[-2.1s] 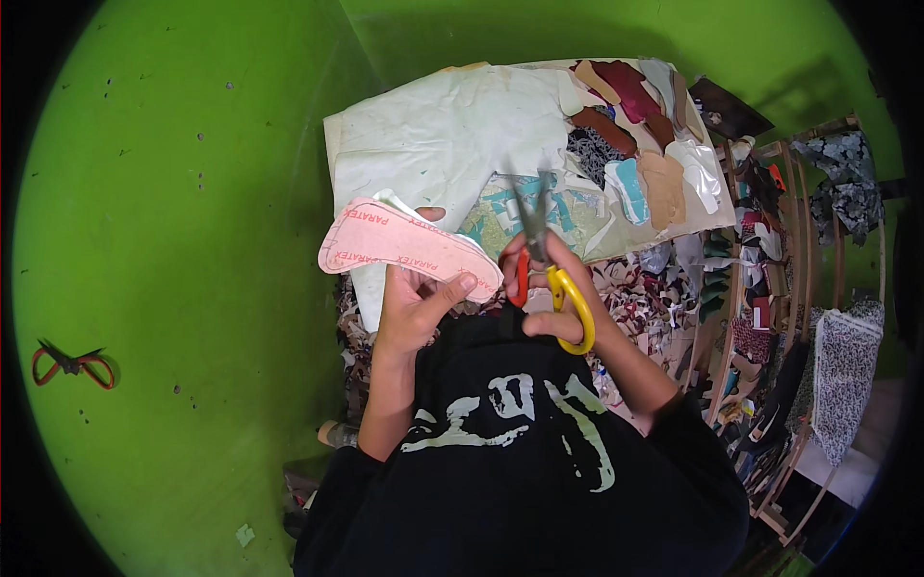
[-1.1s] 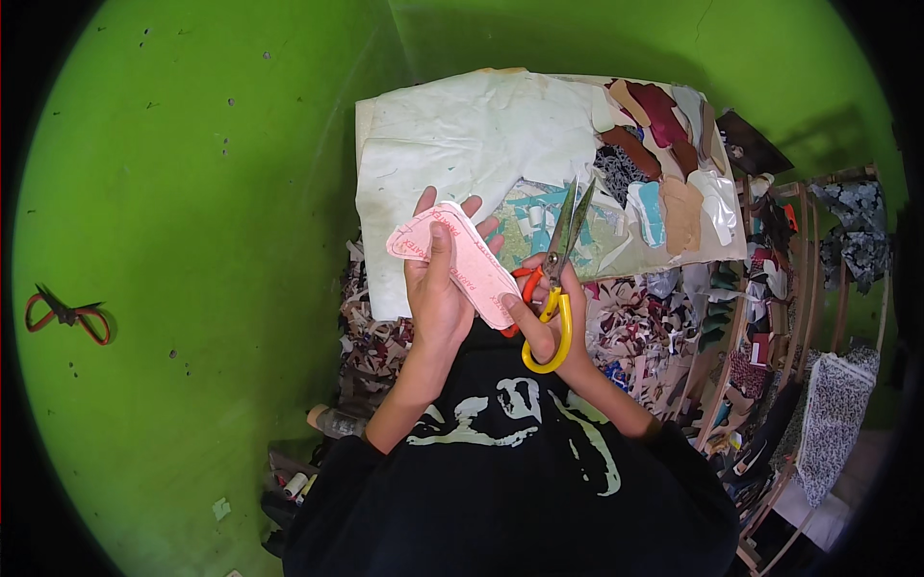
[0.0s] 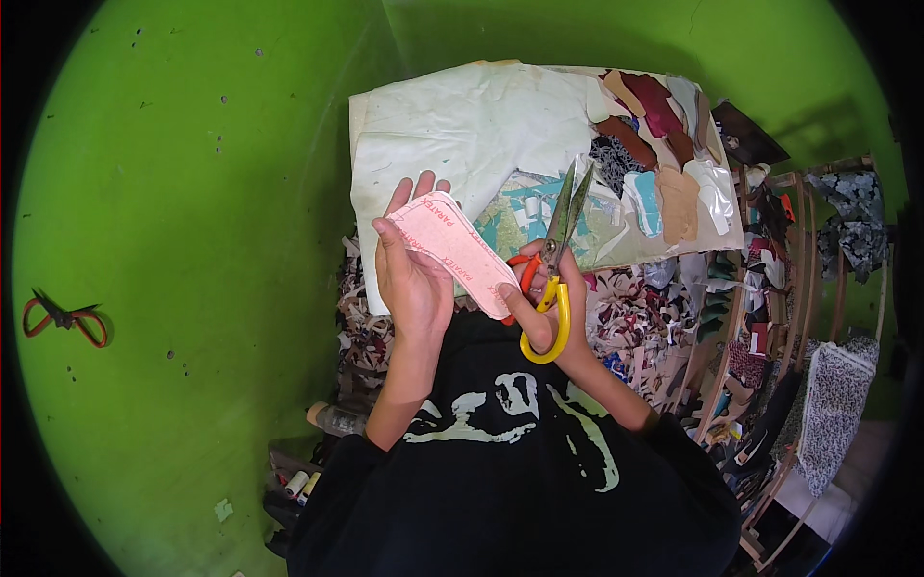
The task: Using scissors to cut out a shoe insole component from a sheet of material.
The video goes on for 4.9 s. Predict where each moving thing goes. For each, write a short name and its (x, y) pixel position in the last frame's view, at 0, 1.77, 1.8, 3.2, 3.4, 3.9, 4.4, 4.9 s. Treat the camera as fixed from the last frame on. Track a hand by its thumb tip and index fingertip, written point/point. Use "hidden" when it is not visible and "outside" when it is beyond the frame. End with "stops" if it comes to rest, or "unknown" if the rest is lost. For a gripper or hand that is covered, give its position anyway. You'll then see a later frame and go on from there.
scissors with red and yellow handles: (553, 267) (531, 215) (533, 212) (558, 224) stops
pink insole template: (455, 251) (492, 235) (494, 234) (527, 200) (527, 200) (527, 200) (527, 200) (519, 221)
white insole-shaped cutout: (468, 224) hidden hidden (616, 229) (643, 211) (644, 200) stops
left hand: (371, 222)/(402, 180) (488, 218)/(496, 213) (490, 217)/(498, 212) (604, 207)/(602, 197) (626, 191)/(625, 182) (582, 203)/(580, 193) (445, 259)/(430, 253) (424, 236)/(427, 240)
right hand: (506, 289)/(524, 258) (538, 236)/(536, 217) (534, 236)/(532, 220) (617, 264)/(616, 257) (647, 242)/(649, 236) (606, 244)/(611, 236) (535, 247)/(535, 221) (522, 239)/(528, 228)

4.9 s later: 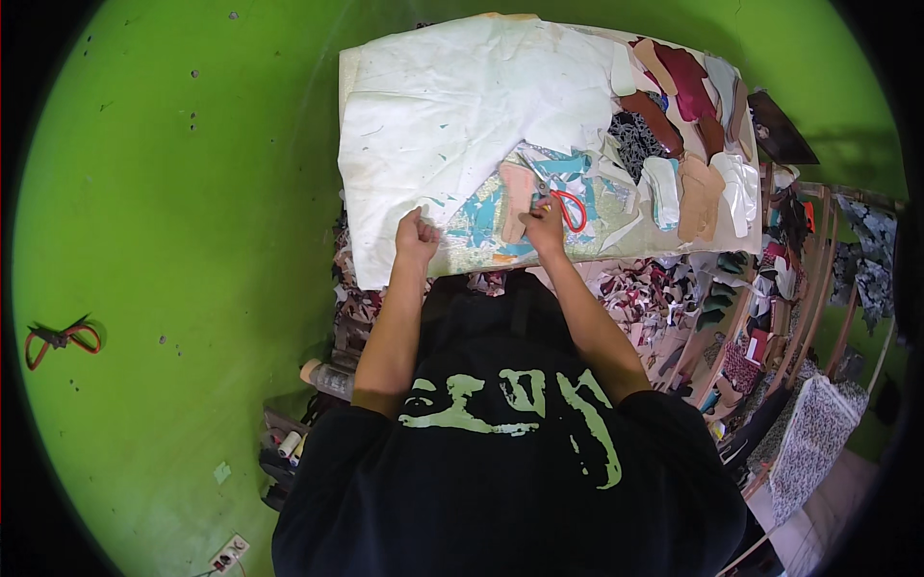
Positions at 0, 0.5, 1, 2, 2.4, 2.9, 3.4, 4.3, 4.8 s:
scissors with red and yellow handles: (556, 192) (556, 192) (556, 192) (556, 192) (556, 192) (556, 192) (556, 192) (579, 210) (554, 181)
pink insole template: (515, 199) (510, 237) (491, 205) (529, 200) (524, 190) (501, 186) (498, 193) stops
left hand: (412, 208)/(416, 211) (416, 184)/(422, 197) (448, 203)/(452, 204) (456, 208)/(465, 208) (474, 212)/(482, 213) (474, 218)/(482, 214) (485, 213)/(486, 212) (493, 216)/(481, 208) (490, 221)/(491, 220)
right hand: (518, 216)/(526, 204) (511, 245)/(508, 241) (487, 210)/(483, 206) (519, 209)/(520, 199) (519, 208)/(513, 197) (500, 200)/(503, 197) (502, 192)/(518, 170) (577, 231)/(583, 207) (561, 177)/(570, 198)

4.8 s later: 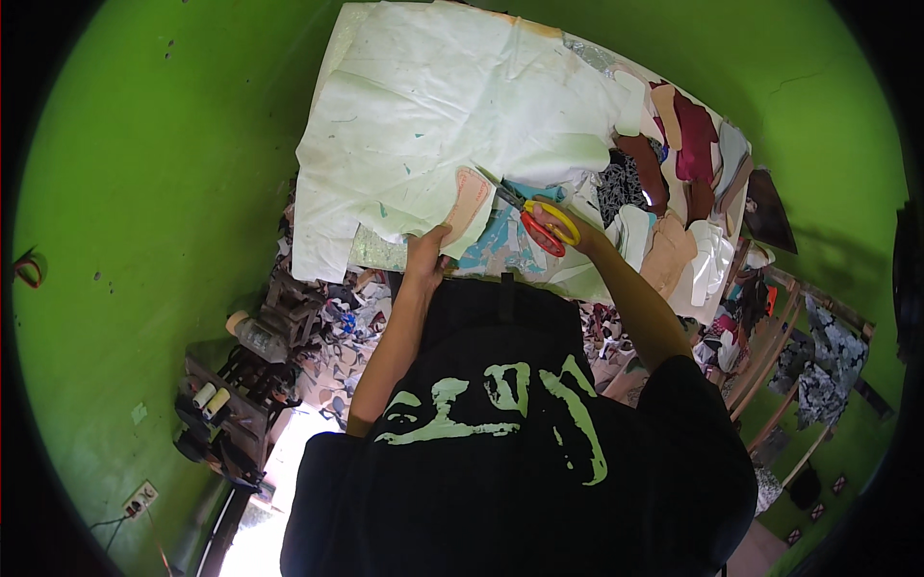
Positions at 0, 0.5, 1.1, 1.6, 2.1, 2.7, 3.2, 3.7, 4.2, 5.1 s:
scissors with red and yellow handles: (525, 209) (519, 211) (506, 201) (503, 199) (536, 236) (450, 299) (421, 287) (419, 280) (418, 272) (423, 254)
left hand: (447, 226)/(448, 224) (444, 228)/(445, 224) (444, 232)/(446, 229) (445, 235)/(445, 233) (435, 238)/(435, 234) (417, 230)/(417, 235) (426, 242)/(423, 240) (424, 242)/(421, 242) (423, 233)/(419, 227) (417, 229)/(415, 225)
right hand: (534, 207)/(537, 230) (521, 203)/(527, 227) (507, 193)/(514, 220) (508, 185)/(513, 218) (535, 238)/(525, 252) (448, 310)/(441, 313) (412, 291)/(405, 298) (408, 286)/(403, 292) (407, 277)/(399, 285) (416, 255)/(409, 264)

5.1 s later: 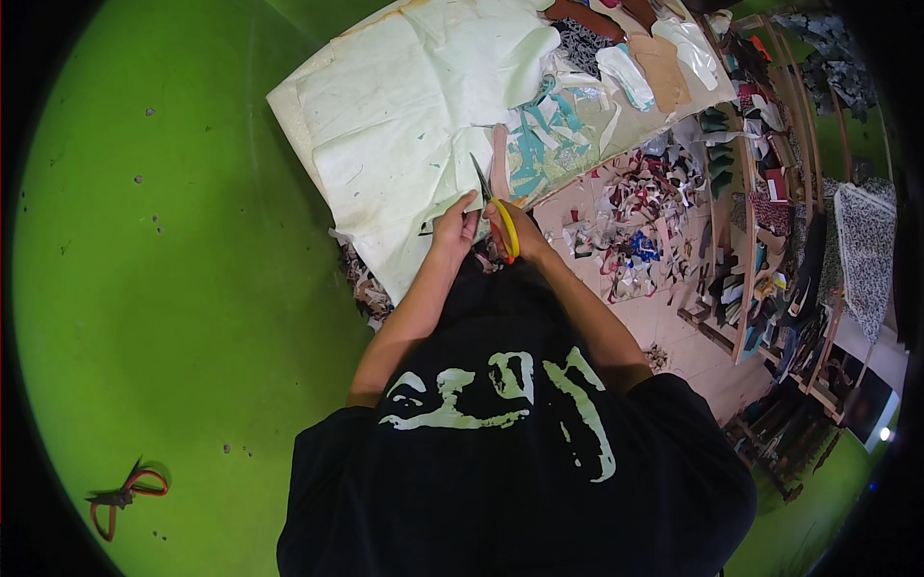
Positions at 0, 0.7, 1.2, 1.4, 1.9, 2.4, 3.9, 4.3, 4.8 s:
scissors with red and yellow handles: (492, 206) (483, 195) (481, 184) (479, 178) (479, 176) (473, 162) (529, 115) (567, 118) (567, 118)
pink insole template: (500, 160) (500, 160) (500, 160) (500, 160) (500, 160) (500, 160) (468, 161) (469, 150) (459, 137)
large white material sheet: (400, 115) (395, 116) (389, 114) (388, 116) (387, 113) (387, 113) (421, 55) stops
white rectangular material piece: hidden hidden hidden hidden hidden hidden (454, 173) (453, 168) (450, 153)
left hand: (472, 192)/(468, 194) (464, 186)/(460, 186) (461, 190)/(460, 187) (460, 188)/(458, 185) (458, 190)/(457, 187) (459, 189)/(455, 188) (458, 162)/(444, 159) (427, 160)/(435, 150) (414, 141)/(440, 130)
right hand: (489, 203)/(488, 221) (480, 183)/(477, 205) (477, 182)/(477, 201) (477, 167)/(475, 195) (470, 173)/(473, 193) (464, 158)/(470, 178) (524, 149)/(525, 132) (484, 148)/(481, 138) (478, 133)/(481, 129)

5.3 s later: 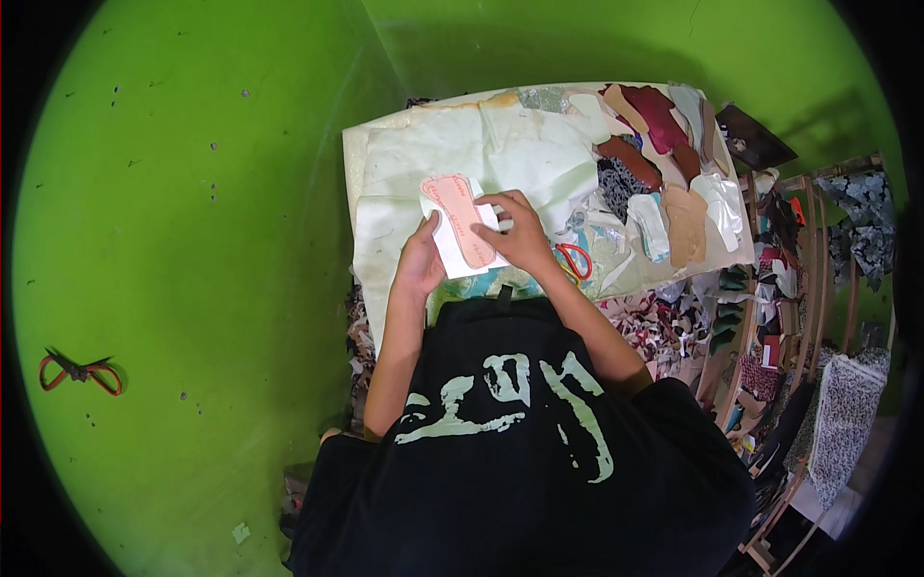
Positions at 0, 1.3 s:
white rectangular material piece: (453, 232) (469, 221)
left hand: (433, 211)/(456, 208) (488, 239)/(483, 213)

